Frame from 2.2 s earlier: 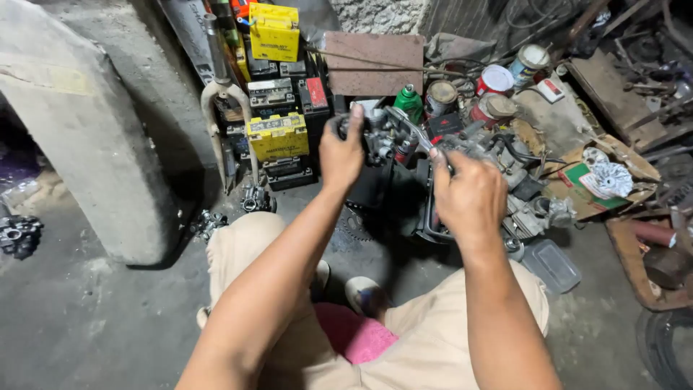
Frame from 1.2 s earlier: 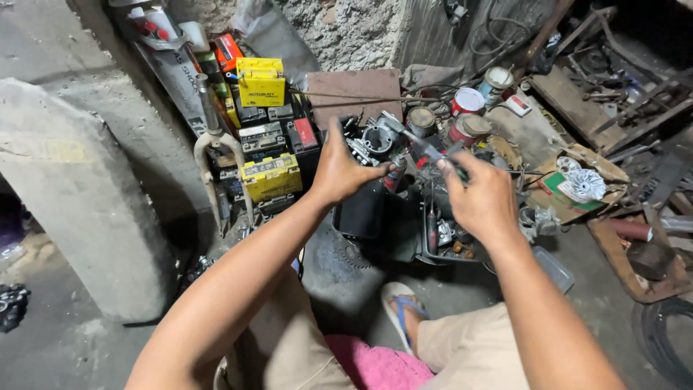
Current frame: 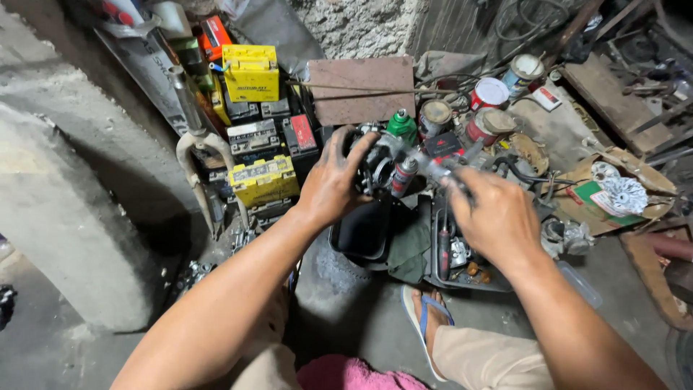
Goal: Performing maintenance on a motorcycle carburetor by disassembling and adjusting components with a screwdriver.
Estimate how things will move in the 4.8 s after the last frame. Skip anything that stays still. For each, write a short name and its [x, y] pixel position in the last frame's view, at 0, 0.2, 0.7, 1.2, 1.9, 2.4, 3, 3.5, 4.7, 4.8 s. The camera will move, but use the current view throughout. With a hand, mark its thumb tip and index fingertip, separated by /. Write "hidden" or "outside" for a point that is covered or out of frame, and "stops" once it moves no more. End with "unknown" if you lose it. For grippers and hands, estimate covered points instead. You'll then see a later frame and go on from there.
silver metal carburetor: [375, 165] [374, 165] [381, 161] [382, 176] [364, 175] [351, 170] [360, 167] [339, 159] [358, 188] [355, 188]
green-handled wire brush: [433, 169] [433, 177] [433, 170] [429, 181] [392, 250] [389, 252] [421, 214] [380, 202] [412, 196] [413, 198]
left hand: [367, 202]/[374, 134] [375, 198]/[372, 130] [386, 199]/[367, 130] [384, 211]/[372, 142] [340, 146]/[343, 166] [320, 142]/[338, 172] [339, 155]/[319, 158] [344, 157]/[310, 157] [380, 215]/[336, 159] [376, 215]/[336, 159]
right hand: [453, 188]/[454, 179] [453, 198]/[454, 187] [446, 190]/[448, 179] [443, 203]/[444, 191] [398, 265]/[402, 258] [396, 267]/[401, 256] [440, 239]/[432, 227] [385, 235]/[385, 221] [429, 223]/[430, 209] [431, 226]/[429, 212]

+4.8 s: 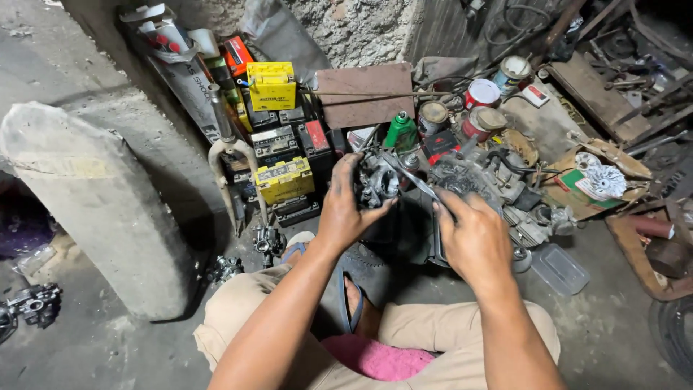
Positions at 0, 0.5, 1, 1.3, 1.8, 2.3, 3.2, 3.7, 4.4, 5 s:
silver metal carburetor: [376, 179] [378, 180] [393, 191] [392, 189] [381, 178] [357, 164] [348, 164] [358, 166] [350, 166] [349, 164]
green-handled wire brush: [422, 185] [431, 185] [430, 178] [437, 176] [423, 182] [419, 188] [402, 197] [407, 200] [400, 197] [398, 195]
left hand: [393, 200]/[361, 157] [390, 204]/[369, 155] [403, 217]/[390, 165] [398, 218]/[387, 164] [398, 202]/[367, 156] [381, 180]/[332, 143] [339, 157]/[315, 165] [340, 150]/[342, 168] [327, 150]/[344, 170] [323, 153]/[313, 174]
right hand: [438, 207]/[436, 196] [451, 204]/[446, 191] [451, 194]/[450, 180] [458, 191]/[460, 177] [439, 203]/[438, 188] [432, 211]/[431, 197] [413, 216]/[411, 204] [415, 212]/[414, 199] [409, 208]/[405, 194] [410, 212]/[408, 202]

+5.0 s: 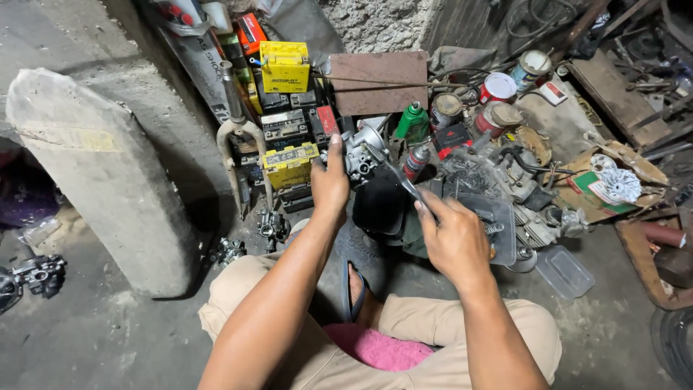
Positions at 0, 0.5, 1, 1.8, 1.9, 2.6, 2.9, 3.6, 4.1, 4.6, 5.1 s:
silver metal carburetor: [361, 153] [364, 156] [364, 153] [365, 146] [362, 144] [360, 144] [357, 145] stops
green-handled wire brush: [410, 187] [412, 190] [418, 194] [394, 201] [390, 202] [379, 191] [384, 193] [385, 198] [414, 199] [402, 204] [422, 188]
left hand: [336, 140]/[322, 161] [341, 141]/[326, 161] [334, 138]/[331, 161] [348, 141]/[334, 158] [347, 140]/[333, 159] [333, 137]/[339, 161] [327, 138]/[337, 164] [321, 135]/[342, 159] [310, 134]/[338, 155] [315, 132]/[345, 156] [327, 127]/[348, 147]
right hand: [421, 205]/[419, 195] [424, 211]/[425, 199] [431, 217]/[430, 203] [399, 225]/[401, 210] [398, 230]/[398, 214] [392, 212]/[388, 197] [395, 213]/[389, 198] [399, 224]/[395, 206] [431, 219]/[428, 204] [416, 221]/[415, 208] [433, 207]/[430, 198]

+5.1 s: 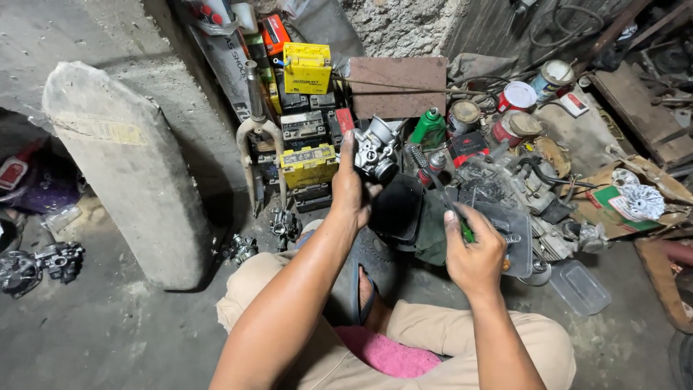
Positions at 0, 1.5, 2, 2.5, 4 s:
silver metal carburetor: [375, 149] [381, 151] [380, 151] [384, 152] [390, 153]
green-handled wire brush: [444, 195] [455, 193] [436, 182] [433, 187] [443, 185]
left hand: [352, 129]/[370, 150] [356, 131]/[375, 157] [356, 133]/[378, 160] [367, 130]/[378, 158] [366, 140]/[349, 154]
right hand: [454, 214]/[452, 205] [469, 211]/[468, 205] [446, 194]/[446, 189] [441, 199]/[441, 196] [454, 197]/[449, 198]

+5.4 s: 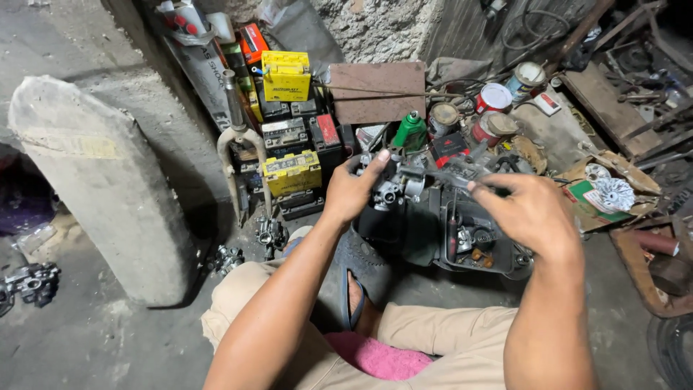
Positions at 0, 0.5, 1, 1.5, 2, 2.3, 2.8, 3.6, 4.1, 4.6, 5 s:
silver metal carburetor: [391, 180] [389, 177] [381, 170] [379, 166] [378, 170] [381, 169] [377, 168] [369, 163] [369, 162] [369, 157] [371, 154]
green-handled wire brush: [457, 180] [444, 174] [439, 171] [416, 183] [420, 179] [416, 176] [421, 171] [415, 174] [426, 174] [417, 166] [422, 164]
left hand: [385, 154]/[363, 157] [376, 146]/[360, 159] [367, 136]/[356, 155] [356, 142]/[343, 156] [358, 140]/[352, 154] [360, 140]/[352, 154] [358, 138]/[344, 152] [349, 133]/[337, 149] [348, 133]/[337, 149] [353, 129]/[334, 146] [354, 135]/[337, 147]
right hand: [474, 187]/[478, 184] [464, 189]/[464, 179] [457, 181]/[456, 175] [435, 199]/[430, 191] [436, 193]/[439, 188] [432, 188]/[434, 182] [436, 182]/[444, 176] [434, 191]/[436, 186] [445, 189]/[450, 184] [429, 178]/[435, 174] [433, 181]/[438, 177]

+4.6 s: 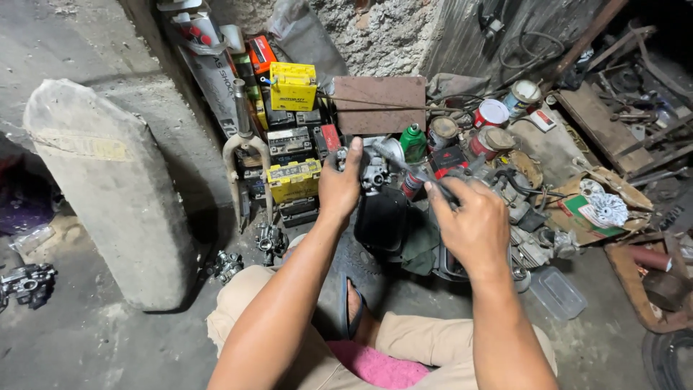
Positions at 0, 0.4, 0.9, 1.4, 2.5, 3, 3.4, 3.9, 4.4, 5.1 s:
silver metal carburetor: [374, 166] [375, 163] [360, 156] [365, 155] [371, 157] [376, 160] [377, 158] [372, 160] [379, 164] [379, 164]
green-handled wire brush: [420, 175] [425, 174] [418, 179] [422, 178] [423, 184] [429, 186] [429, 189] [425, 187] [424, 185] [429, 187]
left hand: [359, 139]/[339, 155] [361, 144]/[342, 156] [376, 154]/[337, 145] [380, 157]/[336, 144] [384, 159]/[342, 148] [390, 164]/[349, 155] [391, 164]/[346, 151] [382, 160]/[346, 154] [357, 156]/[345, 166] [362, 147]/[358, 162]
right hand: [432, 188]/[438, 183] [436, 190]/[441, 187] [428, 199]/[432, 196] [432, 198]/[435, 199] [435, 204]/[434, 204] [439, 205]/[439, 204] [438, 206]/[437, 206] [435, 206]/[435, 205] [434, 201]/[435, 201] [435, 198]/[436, 196]

